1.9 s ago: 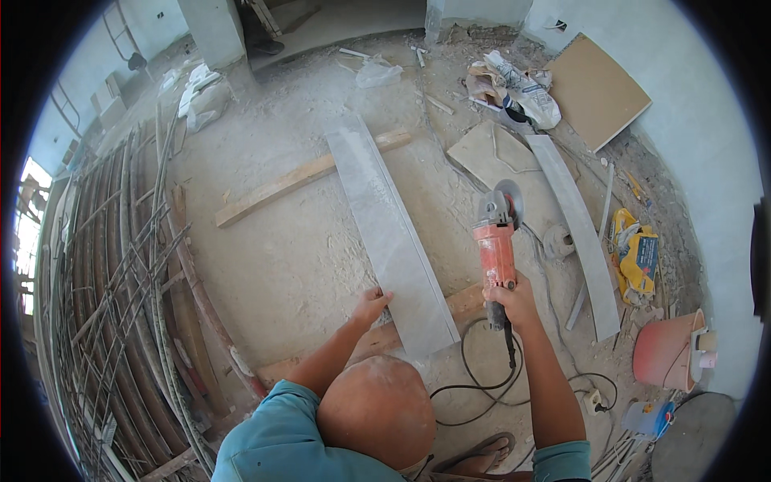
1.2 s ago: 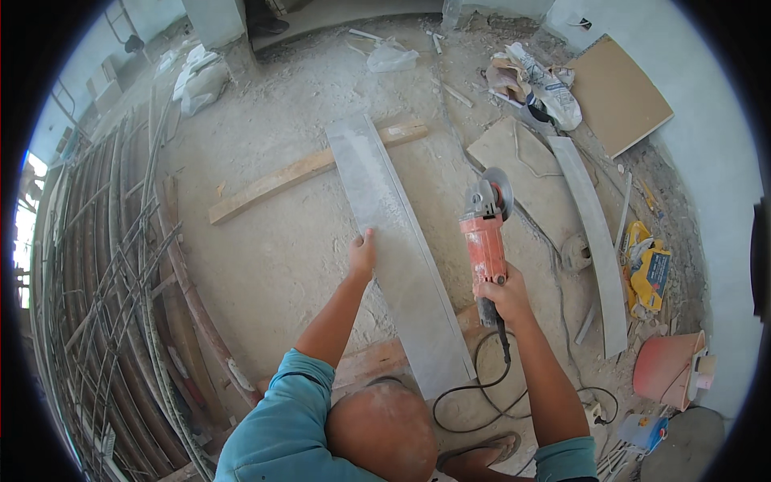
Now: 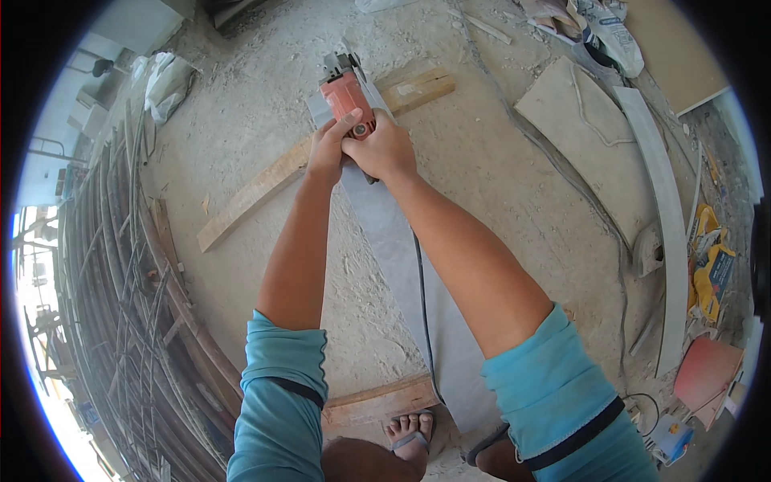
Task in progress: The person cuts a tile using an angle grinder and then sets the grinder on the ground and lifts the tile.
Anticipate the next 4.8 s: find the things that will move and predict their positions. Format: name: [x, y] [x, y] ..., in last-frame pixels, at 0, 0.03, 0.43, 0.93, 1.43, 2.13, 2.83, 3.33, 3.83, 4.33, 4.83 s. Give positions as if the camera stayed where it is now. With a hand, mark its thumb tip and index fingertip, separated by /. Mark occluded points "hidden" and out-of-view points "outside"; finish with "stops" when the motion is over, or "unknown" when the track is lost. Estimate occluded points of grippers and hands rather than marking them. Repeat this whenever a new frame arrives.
orange angle grinder: [347, 99] [349, 98] [349, 100] [348, 101] [350, 102] [355, 104] [352, 100] [353, 107] [356, 108] [357, 109] [362, 119]
left hand: [355, 111]/[362, 118] [355, 110]/[362, 118] [353, 110]/[364, 120] [351, 109]/[363, 120] [355, 110]/[366, 123] [369, 192]/[359, 200] [370, 195]/[368, 205] [367, 194]/[368, 203] [368, 194]/[370, 204] [375, 212]/[382, 222] [374, 209]/[380, 219]
right hand: [346, 141]/[369, 126] [347, 140]/[370, 126] [347, 141]/[371, 130] [345, 142]/[374, 129] [350, 142]/[374, 134] [353, 146]/[375, 136] [351, 143]/[372, 135] [354, 151]/[376, 141] [354, 153]/[376, 141] [357, 154]/[378, 144] [361, 165]/[384, 153]

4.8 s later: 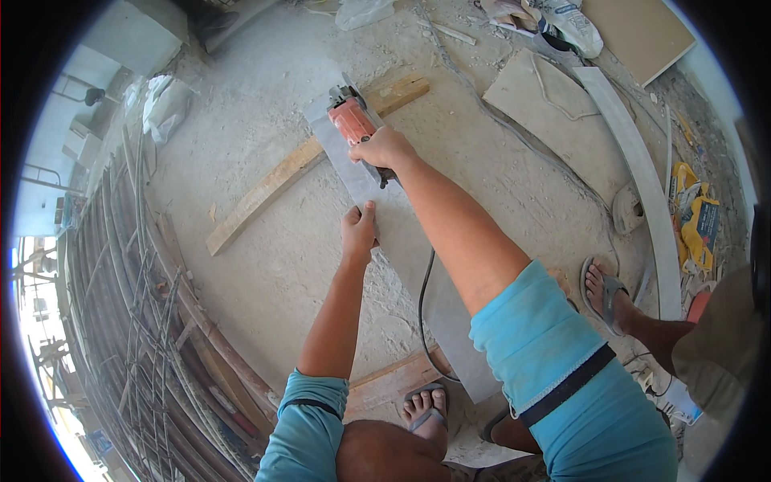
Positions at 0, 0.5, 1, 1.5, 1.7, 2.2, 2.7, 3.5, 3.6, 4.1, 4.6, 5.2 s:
orange angle grinder: [353, 122] [357, 130] [361, 134] [363, 136] [356, 131] [352, 123] [373, 150] [356, 127] [356, 127] [375, 155] [385, 172] [373, 153]
left hand: [370, 201]/[376, 210] [370, 200]/[376, 207] [369, 201]/[376, 209] [370, 201]/[375, 207] [369, 201]/[374, 208] [369, 203]/[375, 210] [380, 222]/[386, 232] [381, 225]/[387, 234] [381, 224]/[386, 234] [379, 221]/[384, 229] [382, 226]/[386, 235] [384, 228]/[385, 237]
right hand: [356, 161]/[374, 150] [361, 169]/[380, 158] [366, 176]/[384, 167] [367, 178]/[384, 170] [361, 170]/[378, 162] [356, 162]/[373, 155] [376, 191]/[392, 184] [358, 165]/[377, 157] [360, 166]/[378, 158] [379, 196]/[396, 188] [389, 215]/[406, 206] [378, 195]/[396, 186]

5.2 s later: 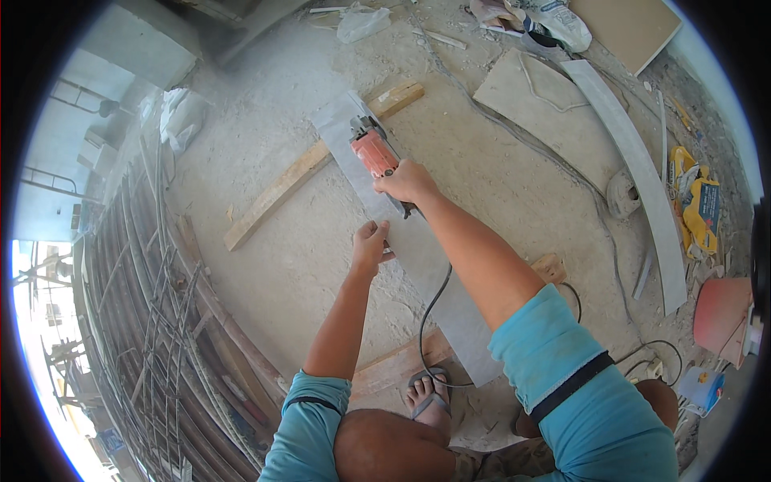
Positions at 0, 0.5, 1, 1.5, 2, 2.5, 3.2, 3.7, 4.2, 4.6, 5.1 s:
orange angle grinder: [375, 153] [395, 180] [390, 178] [378, 159] [397, 184] [403, 186] [447, 231] [422, 236] stops
left hand: [388, 222]/[389, 230] [386, 220]/[389, 227] [385, 220]/[388, 227] [387, 220]/[389, 228] [384, 218]/[387, 225] [387, 221]/[392, 227] [450, 251]/[437, 236] [423, 241]/[416, 232] [423, 240]/[417, 231] stops
right hand: [380, 190]/[397, 182] [401, 219]/[419, 210] [397, 216]/[415, 208] [383, 196]/[400, 188] [403, 222]/[419, 215] [411, 225]/[425, 209] [452, 268]/[463, 253] [436, 277]/[449, 261] [432, 277]/[444, 260] stops

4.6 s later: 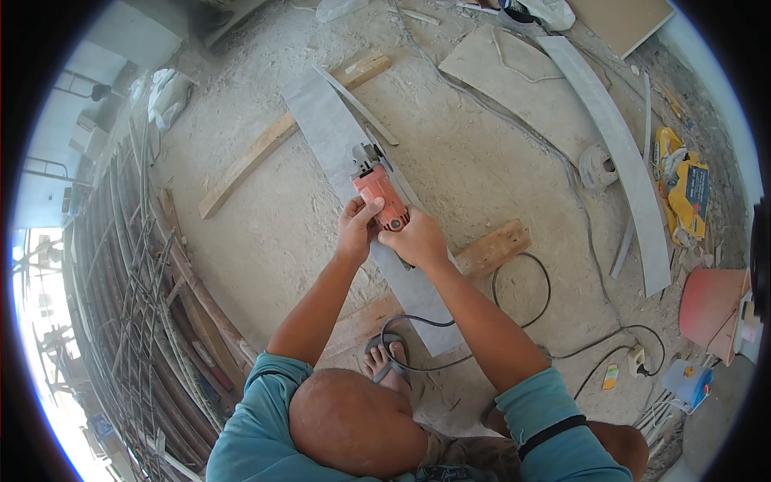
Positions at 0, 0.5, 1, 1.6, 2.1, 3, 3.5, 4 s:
orange angle grinder: [382, 195] [380, 195] [379, 194] [373, 182] [377, 190] stops
left hand: [378, 199]/[375, 195] [376, 198]/[376, 197] [369, 206]/[352, 204] [372, 218]/[364, 214] [370, 217]/[366, 217] [369, 217]/[367, 218] [370, 220]/[371, 223] [379, 232]/[378, 235]
right hand: [386, 235]/[402, 224] [383, 236]/[402, 221] [383, 234]/[401, 219] [376, 222]/[397, 208] [380, 227]/[401, 216] stops

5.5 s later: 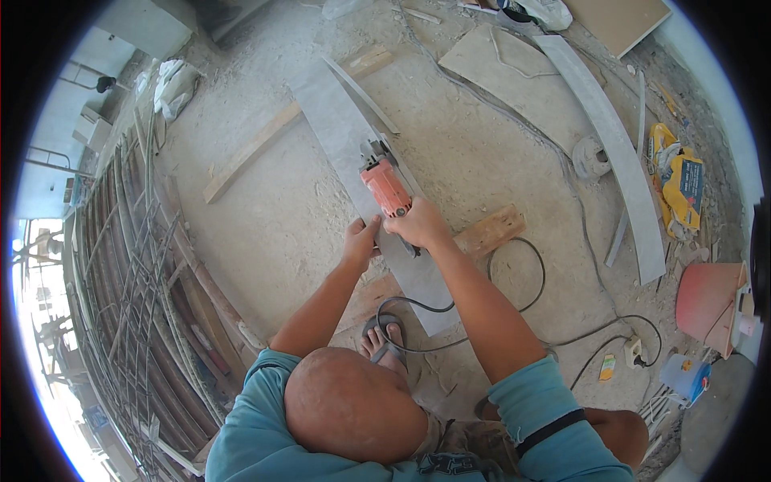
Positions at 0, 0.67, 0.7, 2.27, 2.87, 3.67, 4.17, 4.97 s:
orange angle grinder: [387, 187] [388, 188] [388, 191] [406, 205] [402, 216] [400, 207] [406, 221] [409, 225]
left hand: [377, 216]/[380, 222] [376, 216]/[379, 222] [375, 216]/[379, 223] [388, 224]/[390, 233] [379, 225]/[382, 235] stops
right hand: [388, 226]/[406, 216] [389, 226]/[408, 217] [390, 229]/[409, 219] [407, 242]/[417, 229] [406, 254]/[419, 239] [404, 246]/[419, 235] [410, 259]/[424, 245] unknown

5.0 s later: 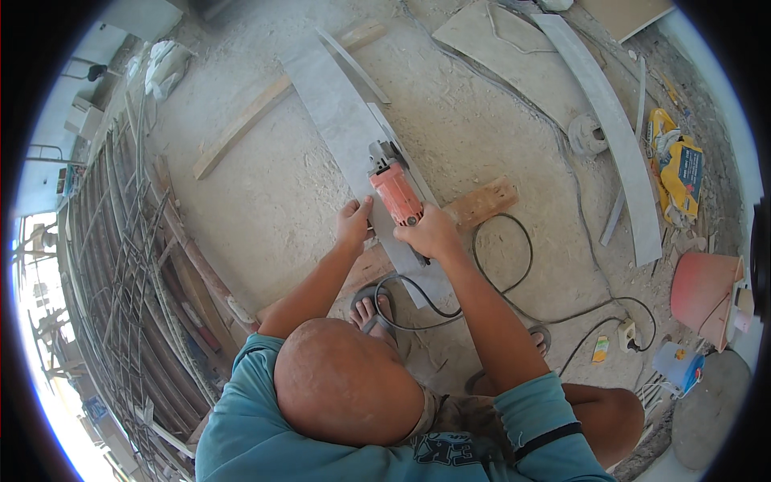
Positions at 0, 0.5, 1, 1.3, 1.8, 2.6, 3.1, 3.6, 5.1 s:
orange angle grinder: [399, 195] [401, 198] [403, 195] [406, 207] [405, 207] [406, 185] [407, 188] [408, 191] [415, 205]
long grey tile: [365, 159] [368, 161] [368, 159] [367, 158] [366, 156] [371, 143] stops
left hand: [368, 197]/[373, 205] [365, 202]/[376, 202] [362, 199]/[373, 197] [361, 199]/[372, 196] [360, 197]/[370, 193] [361, 178]/[371, 174] [371, 185]/[380, 197] [370, 190]/[379, 200] [384, 204]/[378, 210]

